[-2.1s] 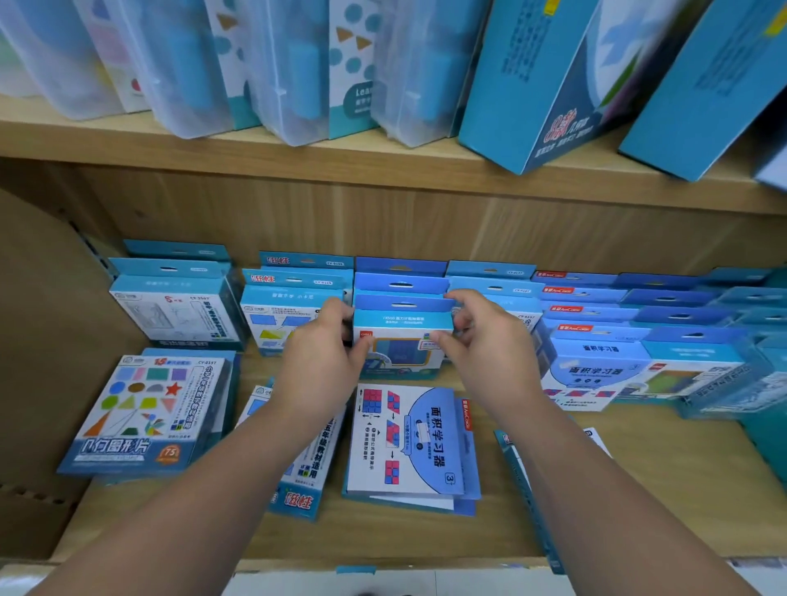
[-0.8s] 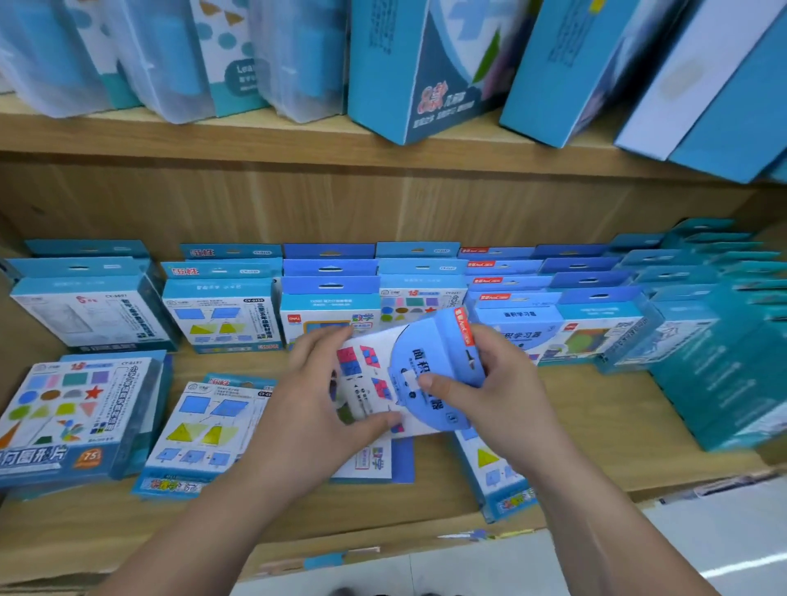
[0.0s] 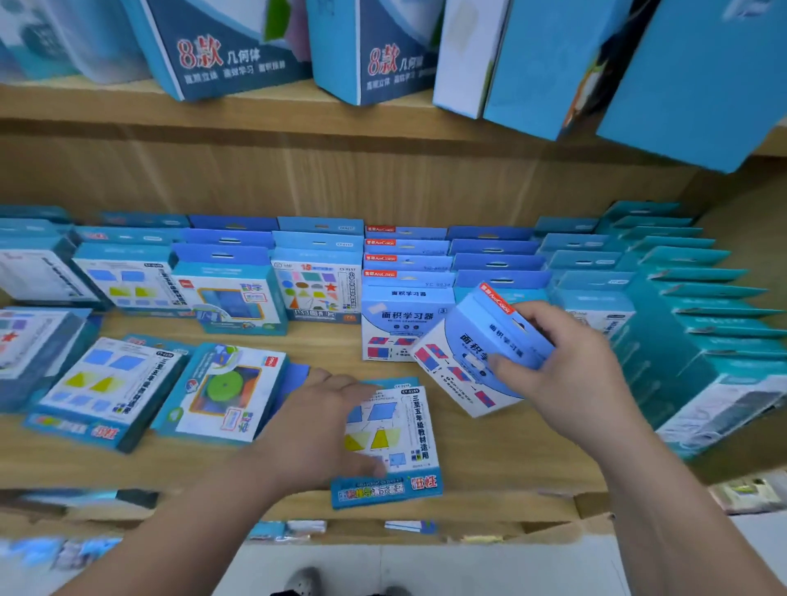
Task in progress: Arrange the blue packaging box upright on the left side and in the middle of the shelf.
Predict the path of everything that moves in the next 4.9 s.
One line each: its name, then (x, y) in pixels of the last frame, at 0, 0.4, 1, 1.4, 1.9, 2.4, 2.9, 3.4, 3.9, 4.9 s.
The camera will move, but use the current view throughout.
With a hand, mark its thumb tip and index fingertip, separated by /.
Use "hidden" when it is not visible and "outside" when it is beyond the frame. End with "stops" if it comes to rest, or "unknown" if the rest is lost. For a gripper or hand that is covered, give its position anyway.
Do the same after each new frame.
blue and white area-learning box: (482, 349) (402, 341) (405, 337) stops
teal box with blue and yellow shapes: (386, 442) (361, 464) (360, 463) (360, 463) (360, 463) (363, 465) (352, 449) (210, 375) (114, 288) (132, 256)
teal box with blue and yellow shapes: (108, 390) (108, 390) (108, 390) (108, 390) (108, 390) (108, 390) (108, 390) (108, 390) (108, 390) (86, 416)
left hand: (391, 470)/(382, 378) (371, 459)/(363, 371) (378, 337)/(371, 301) (380, 338)/(364, 300) (381, 343)/(363, 293) (346, 438)/(319, 451) (306, 435)/(297, 438) (151, 367)/(142, 341) (88, 405)/(117, 345) (26, 469)/(79, 346)
right hand: (491, 363)/(495, 330) (411, 342)/(405, 294) (435, 341)/(458, 288) (433, 340)/(456, 288) (439, 342)/(459, 286) (390, 424)/(406, 408) (380, 422)/(384, 404) (243, 343)/(253, 323) (136, 276)/(142, 255) (115, 305)/(147, 278)

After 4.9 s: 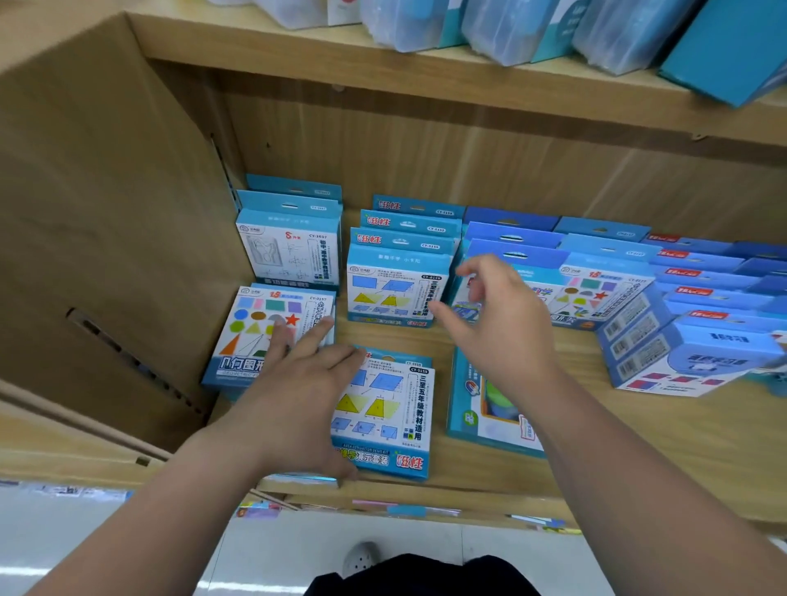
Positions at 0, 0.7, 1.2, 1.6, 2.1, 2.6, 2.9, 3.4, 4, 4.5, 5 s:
teal box with blue and yellow shapes: (381, 412) (401, 366) (393, 301) (398, 303) (409, 305) (411, 307) (422, 308) stops
teal box with green disc: (492, 409) (492, 409) (492, 409) (492, 409) (492, 409) (492, 409) (507, 400) (535, 427) (638, 467) outside outside
left hand: (369, 467)/(371, 340) (383, 434)/(383, 301) (369, 314)/(331, 239) (384, 304)/(369, 249) (402, 306)/(386, 243) (401, 317)/(359, 242) (413, 336)/(385, 282) (526, 442)/(502, 367) (642, 487)/(561, 385) (748, 459)/(753, 430) (735, 384)/(735, 328)
right hand: (431, 303)/(457, 277) (439, 319)/(435, 317) (419, 300)/(435, 265) (443, 307)/(488, 257) (459, 323)/(506, 268) (514, 332)/(543, 303) (501, 408)/(539, 354) (531, 440)/(560, 397) (686, 515)/(639, 432) outside outside

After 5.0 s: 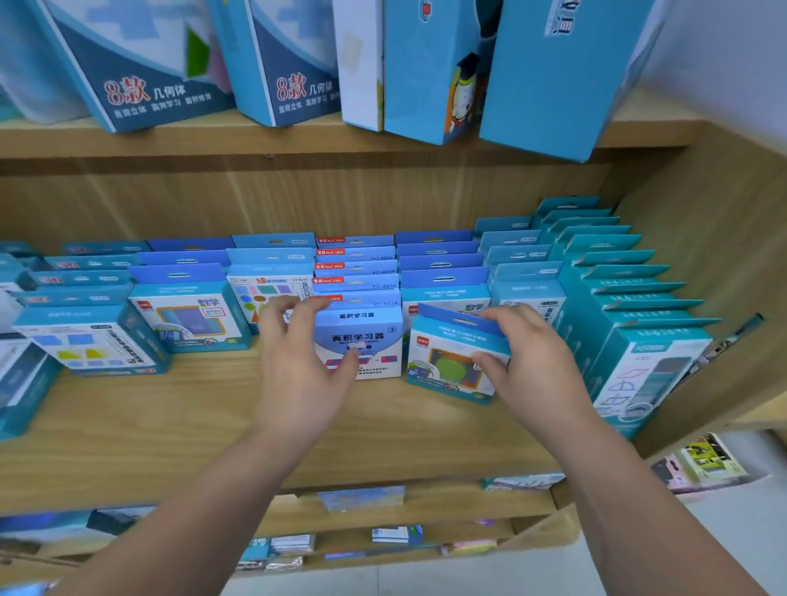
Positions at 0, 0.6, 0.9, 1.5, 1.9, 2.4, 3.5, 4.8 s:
teal box with green disc: (455, 356) (440, 334) (444, 333) (455, 328) stops
blue box with multicolored shapes: (15, 375) (15, 375) (15, 375) (15, 375) (15, 375) (36, 392) (102, 454) (189, 395)
teal math box with blue window: (27, 406) (27, 406) (27, 406) (27, 406) (27, 406) (41, 428) (23, 456) (62, 439)
left hand: (352, 354)/(327, 304) (337, 347)/(331, 295) (345, 343)/(335, 291) (182, 413)/(140, 353) outside outside outside outside
right hand: (480, 356)/(480, 315) (467, 326)/(474, 297) (470, 327)/(479, 291) (287, 377)/(296, 355) (109, 417)/(128, 399) (3, 394)/(16, 381) (39, 451)/(74, 421) (178, 386)/(188, 356)

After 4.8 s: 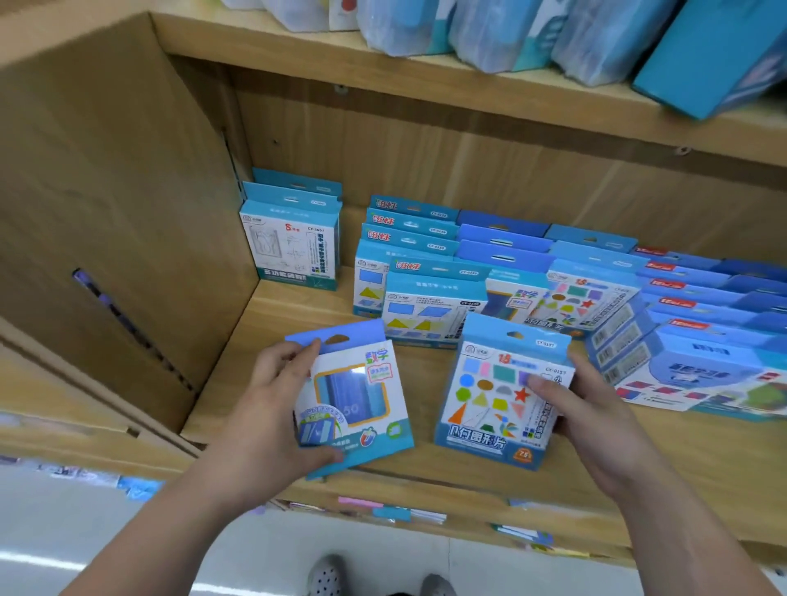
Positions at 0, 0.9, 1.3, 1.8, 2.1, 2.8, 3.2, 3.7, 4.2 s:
teal box with blue and yellow shapes: (432, 305) (432, 305) (432, 305) (432, 305) (432, 305) (398, 305) (388, 293) (395, 294) (395, 298)
blue box with multicolored shapes: (505, 391) (616, 315) (593, 314) (621, 292) stops
teal math box with blue window: (352, 397) (440, 395) (473, 403) (490, 379) (519, 370) (497, 341) (478, 315) stops
left hand: (343, 461)/(320, 342) (449, 404)/(439, 342) (481, 409)/(474, 370) (476, 383)/(486, 344) (455, 314)/(427, 221) (384, 306)/(387, 256) (380, 293)/(362, 232) (383, 295)/(367, 218) (386, 300)/(354, 211)
right hand: (526, 386)/(526, 354) (640, 306)/(644, 247) (617, 311)/(619, 264) (541, 405)/(528, 323) (554, 376)/(558, 339) (523, 338)/(533, 303) (500, 326)/(533, 289) (503, 325)/(536, 262) (478, 329)/(534, 258)

